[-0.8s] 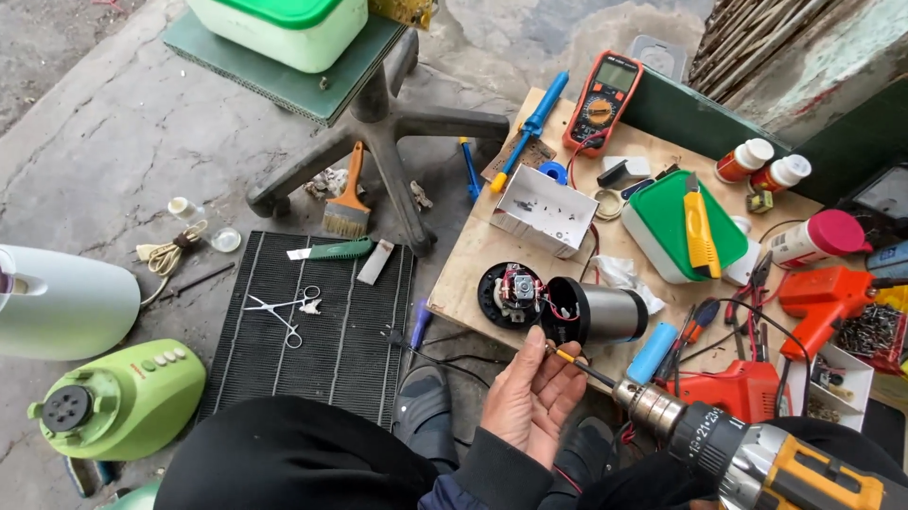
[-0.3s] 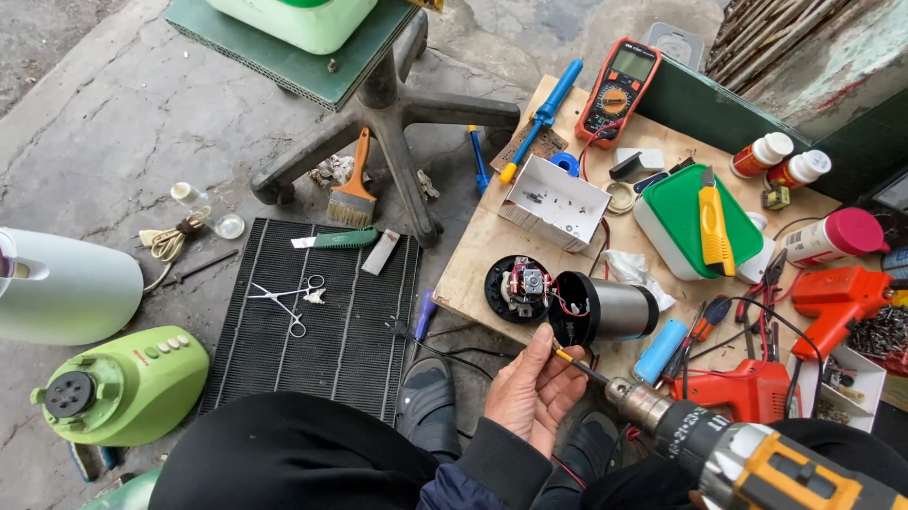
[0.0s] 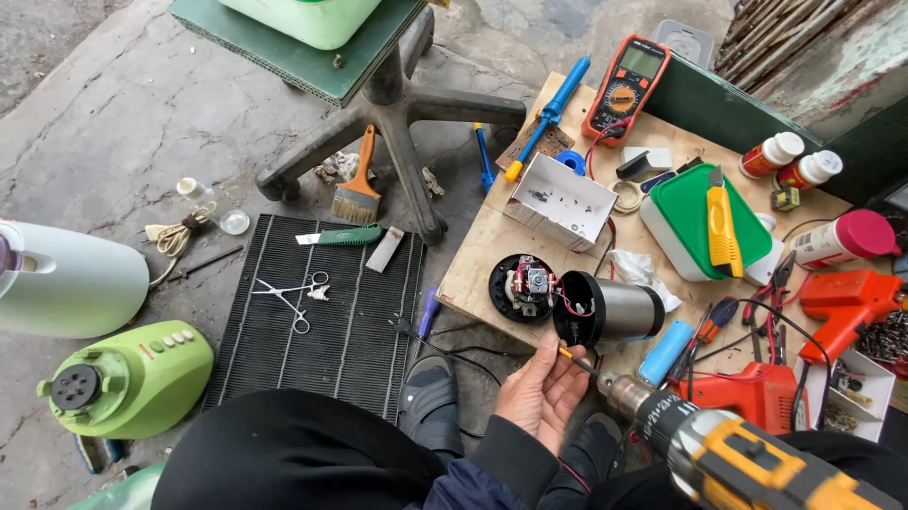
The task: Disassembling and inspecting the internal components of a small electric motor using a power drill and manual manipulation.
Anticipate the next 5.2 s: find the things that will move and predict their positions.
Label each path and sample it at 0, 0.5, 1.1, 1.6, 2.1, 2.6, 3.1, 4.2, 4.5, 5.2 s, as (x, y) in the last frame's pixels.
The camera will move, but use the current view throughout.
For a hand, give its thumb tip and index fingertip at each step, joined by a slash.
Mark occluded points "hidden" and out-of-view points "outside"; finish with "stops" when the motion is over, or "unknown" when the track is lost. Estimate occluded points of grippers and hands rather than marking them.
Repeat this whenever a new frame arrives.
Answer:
yellow and black cordless drill: hidden (691, 385) (672, 365) (657, 357) (632, 320) (632, 318) (633, 314) (625, 314) (625, 316) (606, 295)
left hand: (552, 336)/(564, 345) (519, 338)/(498, 337) (531, 324)/(506, 321) (531, 324)/(506, 321) (529, 321)/(511, 318) (529, 322)/(513, 319) (531, 324)/(512, 319) (538, 320)/(513, 321) (538, 320)/(513, 321) (532, 310)/(507, 300)

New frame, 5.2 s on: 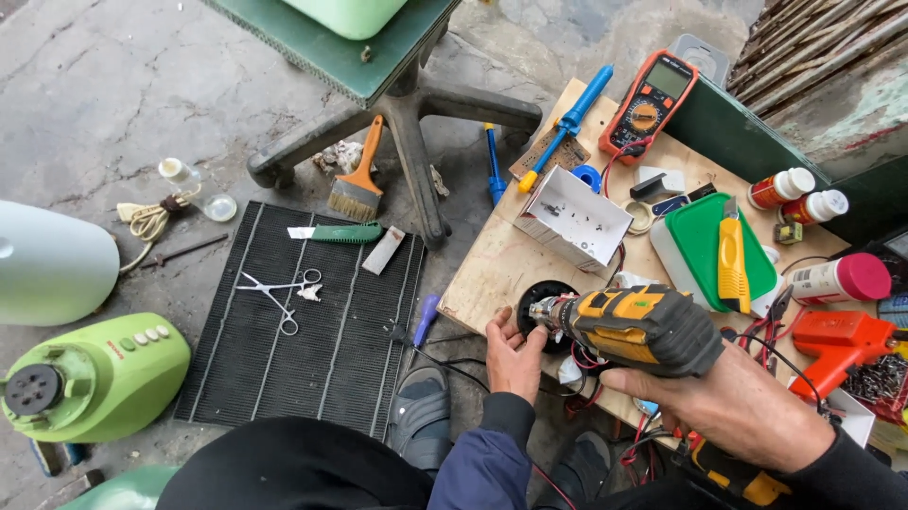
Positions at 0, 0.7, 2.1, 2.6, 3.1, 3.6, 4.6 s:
yellow and black cordless drill: (636, 331) (741, 354) (710, 347) (706, 344) (691, 325) (686, 312) (675, 308)
small motor assembly with round black base: (546, 312) (528, 316) (539, 306) stops
left hand: (540, 327)/(510, 312) (515, 334)/(494, 325) (553, 301)/(501, 286) stops
right hand: (608, 383)/(589, 330) (684, 379)/(683, 368) (668, 372)/(651, 339) (665, 370)/(656, 345) (668, 366)/(645, 321) (675, 369)/(653, 320) (667, 364)/(641, 323)

